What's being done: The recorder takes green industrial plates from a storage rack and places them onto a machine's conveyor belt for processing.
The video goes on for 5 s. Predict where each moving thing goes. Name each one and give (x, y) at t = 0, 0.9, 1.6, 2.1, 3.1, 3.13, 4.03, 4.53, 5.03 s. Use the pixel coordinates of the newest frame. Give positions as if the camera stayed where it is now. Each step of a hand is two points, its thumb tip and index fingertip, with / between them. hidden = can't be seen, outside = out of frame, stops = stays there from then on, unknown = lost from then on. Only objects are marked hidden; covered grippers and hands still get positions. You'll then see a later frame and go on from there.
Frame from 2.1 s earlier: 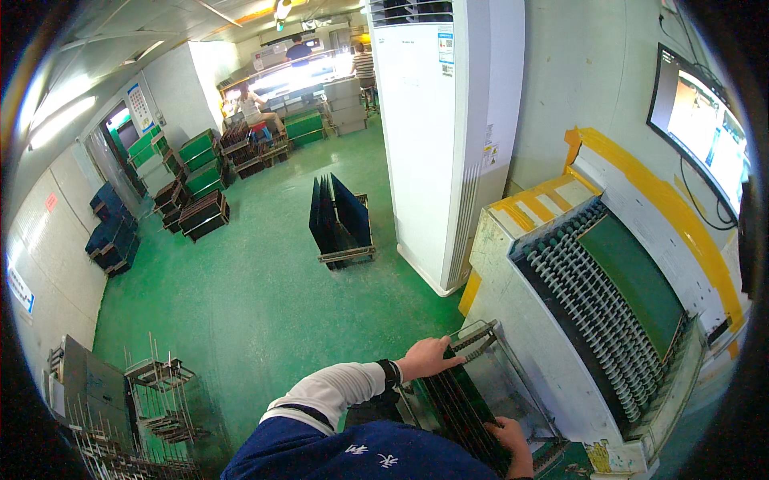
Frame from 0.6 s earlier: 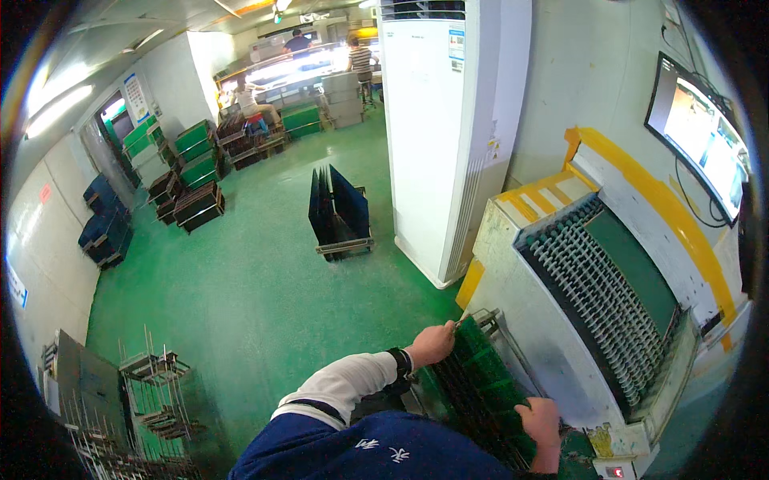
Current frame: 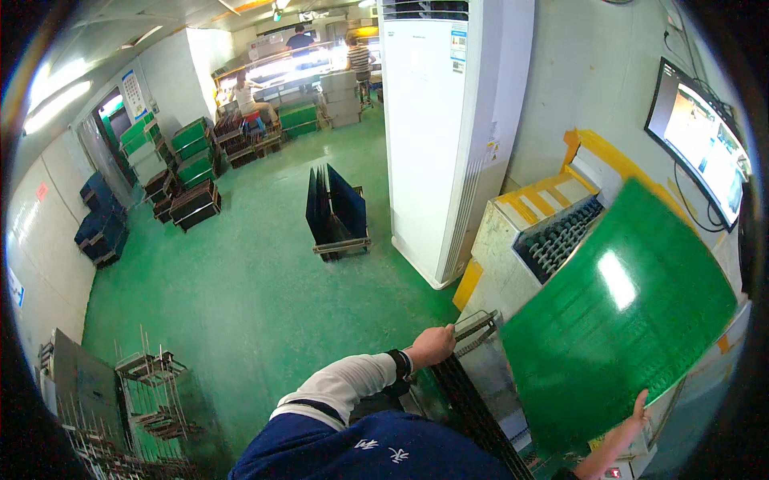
green circuit board panel: (613, 314) (613, 313) (657, 290) (659, 289) (640, 274) stops
right hand: (635, 404)/(645, 397) (593, 369)/(586, 368) (580, 356)/(566, 357) (581, 354)/(566, 355) (492, 419)/(489, 419) (493, 418)/(490, 419) (490, 416)/(495, 421) stops

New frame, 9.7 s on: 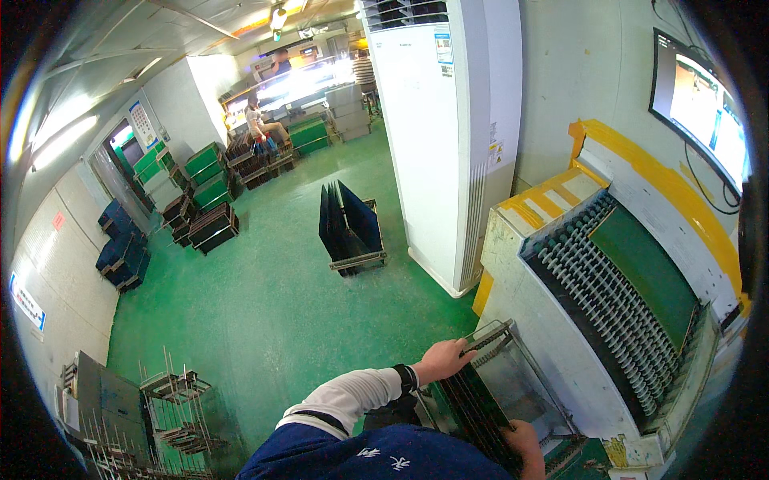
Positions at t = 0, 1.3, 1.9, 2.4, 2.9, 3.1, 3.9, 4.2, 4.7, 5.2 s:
green circuit board panel: (490, 404) (490, 405) (490, 405) (490, 405) (486, 407) (484, 409) (518, 395) (612, 325) (613, 325) (623, 311)
right hand: (500, 430)/(505, 429) (499, 431)/(505, 430) (500, 431)/(506, 430) (500, 429)/(507, 427) (500, 431)/(508, 429) (501, 431)/(509, 430) (570, 432)/(584, 422) (639, 398)/(646, 394) (618, 378)/(617, 374) (599, 359)/(589, 359)

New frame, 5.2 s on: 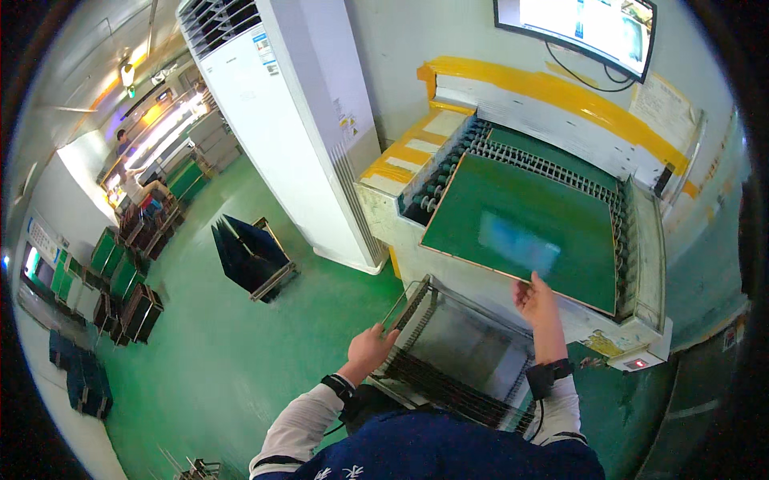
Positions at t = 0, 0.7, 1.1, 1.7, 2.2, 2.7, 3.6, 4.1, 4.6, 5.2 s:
green circuit board panel: (529, 226) (543, 195) (544, 194) (523, 208) (472, 208) stops
right hand: (532, 275)/(523, 279) (531, 257)/(516, 261) (519, 262)/(526, 244) (524, 259)/(530, 238) (468, 347)/(469, 331) (459, 375)/(460, 372) stops

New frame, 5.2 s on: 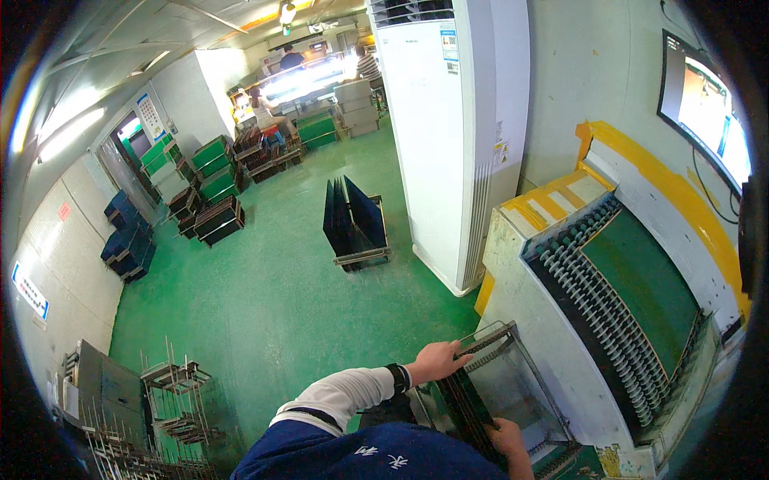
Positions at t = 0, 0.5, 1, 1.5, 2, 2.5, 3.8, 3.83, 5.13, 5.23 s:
left hand: (472, 357)/(455, 353) (472, 357)/(456, 351) (472, 357)/(455, 353) (473, 357)/(458, 349) (472, 357)/(457, 351) (472, 358)/(458, 350) (472, 356)/(457, 350) (472, 356)/(456, 350) (464, 392)/(476, 375) (461, 404)/(471, 392)

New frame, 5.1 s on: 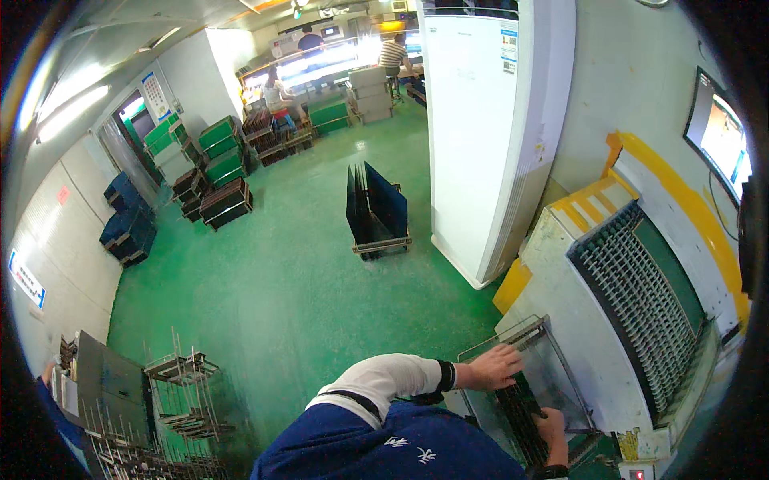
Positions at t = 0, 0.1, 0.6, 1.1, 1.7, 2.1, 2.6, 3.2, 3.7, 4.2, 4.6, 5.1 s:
green circuit board panel: (529, 400) (528, 399) (529, 399) (545, 389) (661, 326) (651, 320) (658, 311) (659, 306) (658, 299) (657, 300) (656, 292) (656, 292)
left hand: (511, 383)/(522, 366) (508, 395)/(517, 383) (518, 405)/(513, 392) (518, 401)/(509, 389) (516, 401)/(511, 389) (513, 397)/(506, 387) (513, 398)/(510, 386) (513, 399)/(510, 387) (511, 399)/(508, 387) (514, 399)/(508, 388) stops
right hand: (530, 416)/(536, 413) (531, 415)/(537, 413) (535, 422)/(540, 420) (564, 417)/(576, 417) (651, 423)/(665, 403) (643, 366)/(646, 364) (647, 349)/(643, 348) (639, 343)/(647, 338) (632, 337)/(642, 328) (635, 335)/(645, 327) (606, 367)/(599, 366) (533, 418)/(530, 419)

